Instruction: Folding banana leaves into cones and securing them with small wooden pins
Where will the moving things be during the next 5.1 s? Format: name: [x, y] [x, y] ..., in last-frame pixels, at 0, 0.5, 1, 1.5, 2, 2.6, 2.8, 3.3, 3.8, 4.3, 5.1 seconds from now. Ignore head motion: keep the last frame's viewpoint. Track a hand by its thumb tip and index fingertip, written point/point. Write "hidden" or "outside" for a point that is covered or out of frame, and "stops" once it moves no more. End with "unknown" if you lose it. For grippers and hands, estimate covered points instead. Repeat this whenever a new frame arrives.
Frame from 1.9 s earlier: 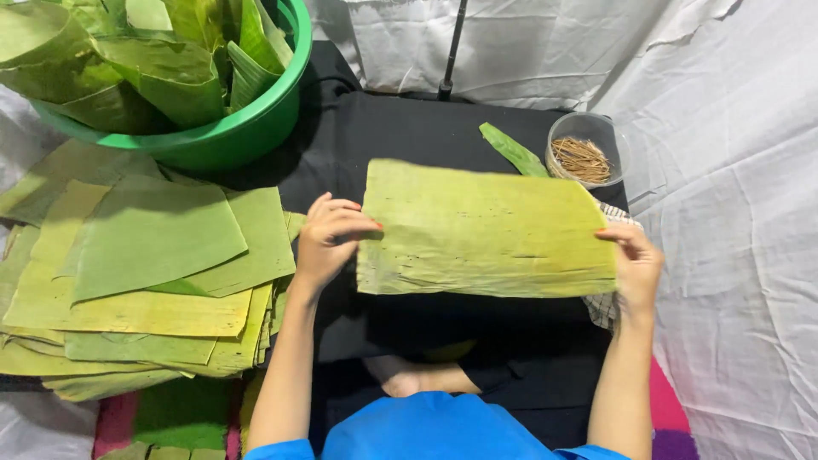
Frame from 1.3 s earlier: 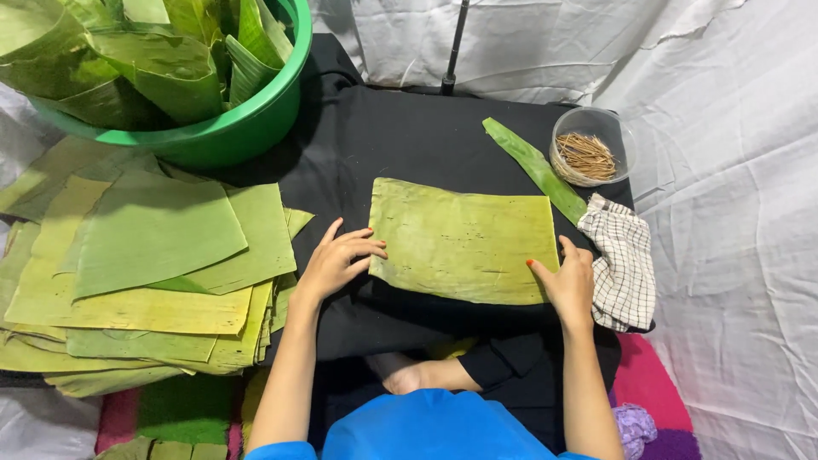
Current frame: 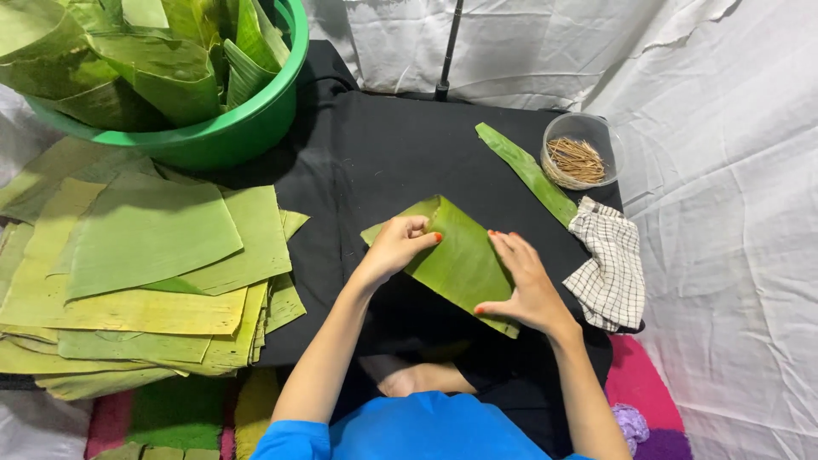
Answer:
glossy banana leaf with dark marks: [458, 259] [474, 232] [459, 242] [466, 238] [471, 237] [474, 231] [468, 239] [453, 246] [461, 242] [524, 197] [545, 171]
left hand: [436, 241]/[432, 248] [413, 212]/[414, 188] [453, 233]/[448, 250] [450, 226]/[448, 257] [464, 213]/[467, 233] [472, 244]/[468, 249] [466, 265]/[450, 262] [465, 283]/[440, 274] [478, 260]/[464, 251] [540, 208]/[527, 206] [548, 183]/[541, 174]
right hand: [472, 312]/[488, 237] [479, 283]/[506, 226] [452, 292]/[480, 243] [468, 284]/[492, 248] [474, 278]/[493, 248] [465, 290]/[482, 274] [463, 294]/[475, 278] [457, 302]/[467, 263] [511, 272]/[513, 252] [568, 231]/[568, 215] [589, 143]/[582, 141]

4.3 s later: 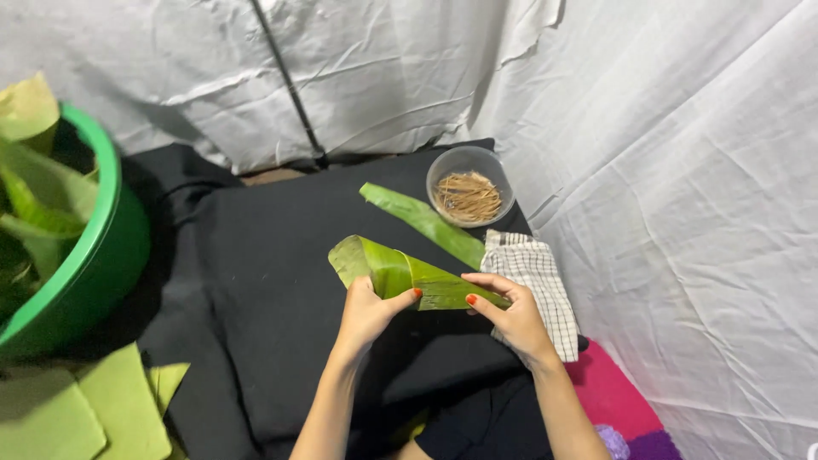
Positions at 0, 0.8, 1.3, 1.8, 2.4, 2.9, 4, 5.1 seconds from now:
glossy banana leaf with dark marks: [412, 276] [436, 228] [437, 227] [437, 226] [432, 224] [432, 228] [318, 397] [323, 378]
small wooden pin: hidden hidden hidden hidden hidden [463, 172] [353, 420] [374, 385]
left hand: [426, 290]/[415, 289] [441, 242]/[433, 231] [441, 240]/[434, 231] [440, 240]/[433, 231] [437, 239]/[430, 232] [437, 242]/[431, 233] [354, 405]/[342, 409] [363, 402]/[353, 393]
right hand: [468, 298]/[465, 276] [474, 183]/[467, 183] [476, 183]/[469, 182] [468, 191]/[463, 192] [457, 194]/[464, 198] [471, 176]/[458, 169] [356, 412]/[360, 424] [380, 379]/[376, 381]

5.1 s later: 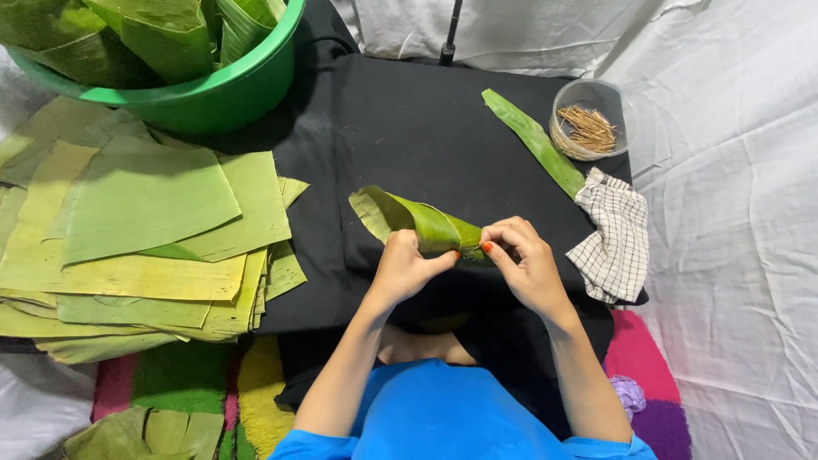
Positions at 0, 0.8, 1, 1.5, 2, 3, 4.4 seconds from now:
glossy banana leaf with dark marks: [432, 227] [439, 226] [439, 226] [433, 217] [433, 214] [461, 211] [439, 221]
left hand: [464, 257]/[452, 250] [448, 253]/[442, 241] [429, 233]/[432, 237] [423, 229]/[424, 224] [422, 232]/[414, 213] [420, 237]/[417, 225] [414, 231]/[412, 218]
right hand: [483, 244]/[477, 245] [494, 256]/[493, 225] [504, 252]/[501, 227] [504, 241]/[500, 231] [517, 243]/[520, 220] [526, 240]/[538, 225] [494, 256]/[494, 241]

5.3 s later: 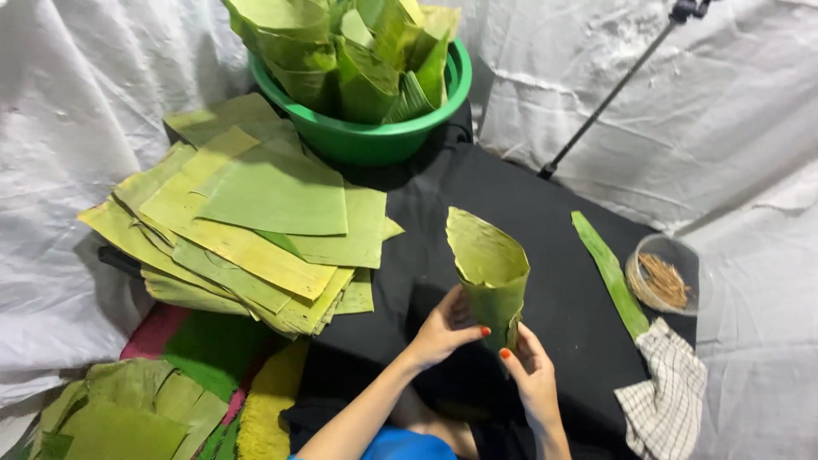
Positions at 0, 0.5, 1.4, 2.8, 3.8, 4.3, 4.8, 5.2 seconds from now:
glossy banana leaf with dark marks: [492, 281] [493, 267] [439, 57] stops
pale ribbed banana leaf: [358, 233] [358, 233] [358, 233] [358, 233] [351, 241] [356, 239] [361, 232] [343, 225]
squarish gray-green banana leaf: [281, 194] [281, 194] [281, 194] [281, 194] [343, 227] [347, 224] [351, 222] [320, 213]
left hand: [483, 335]/[480, 290] [463, 317]/[463, 258] [398, 89]/[390, 37] [237, 225]/[216, 206] [269, 236]/[265, 237] [277, 246]/[275, 227] [292, 246]/[276, 223] [229, 233]/[235, 251]
right hand: [501, 355]/[507, 322] [480, 332]/[526, 285] [408, 100]/[402, 112] [372, 248]/[367, 237] [399, 236]/[386, 250] [384, 248]/[387, 242] [394, 248]/[394, 243] [386, 234]/[388, 228]

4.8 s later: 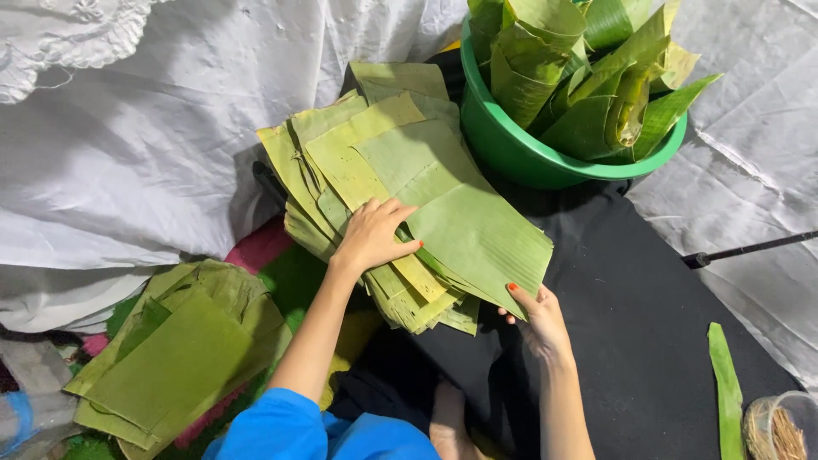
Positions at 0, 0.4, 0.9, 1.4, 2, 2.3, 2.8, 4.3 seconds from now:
pale ribbed banana leaf: [483, 253] [471, 240] [468, 222] [465, 222] [485, 233] [523, 251] [564, 289] [636, 409]
squarish gray-green banana leaf: [481, 240] [457, 221] [388, 195] [396, 190] [400, 187] [399, 190] [390, 192] [390, 192]
left hand: [421, 243]/[412, 212] [370, 205]/[369, 223] [392, 204]/[342, 192] [393, 203]/[346, 192] [403, 213]/[378, 175] [400, 221]/[377, 183] [469, 228]/[460, 204] [549, 350]/[559, 336]
right hand: [511, 285]/[511, 278] [513, 271]/[515, 264] [483, 253]/[482, 243] [465, 266]/[468, 281] [507, 272]/[511, 262] [559, 314]/[559, 296] [604, 365]/[601, 349] outside

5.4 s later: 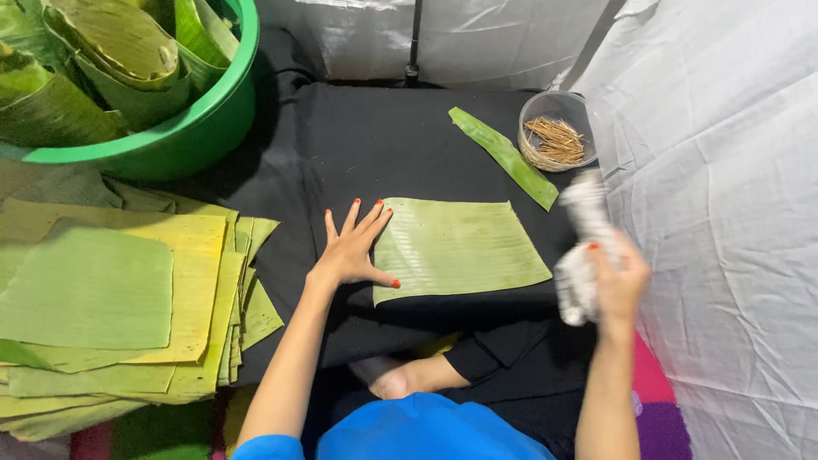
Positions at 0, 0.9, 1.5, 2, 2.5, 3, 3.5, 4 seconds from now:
pale ribbed banana leaf: [458, 248] [458, 248] [458, 248] [458, 248] [488, 235] [466, 254] [448, 260] [457, 242]
white checkered cloth: [585, 249] [438, 233] [416, 234] [563, 226] [554, 232] [599, 215] [591, 239] [591, 239]
narrow banana leaf strip: [505, 156] [505, 156] [505, 156] [505, 156] [492, 144] [482, 158] stops
left hand: [400, 287]/[388, 213] [405, 280]/[390, 203] [403, 280]/[379, 206] [399, 269]/[380, 204] [423, 258]/[431, 224] [414, 253]/[410, 192] [384, 244]/[381, 216] [368, 226]/[376, 222]
right hand: [585, 250]/[604, 233] [429, 242]/[418, 218] [392, 248]/[391, 216] [592, 226]/[585, 194] [549, 237]/[545, 211] [612, 221]/[630, 200] [511, 269]/[532, 246] [547, 256]/[544, 249]

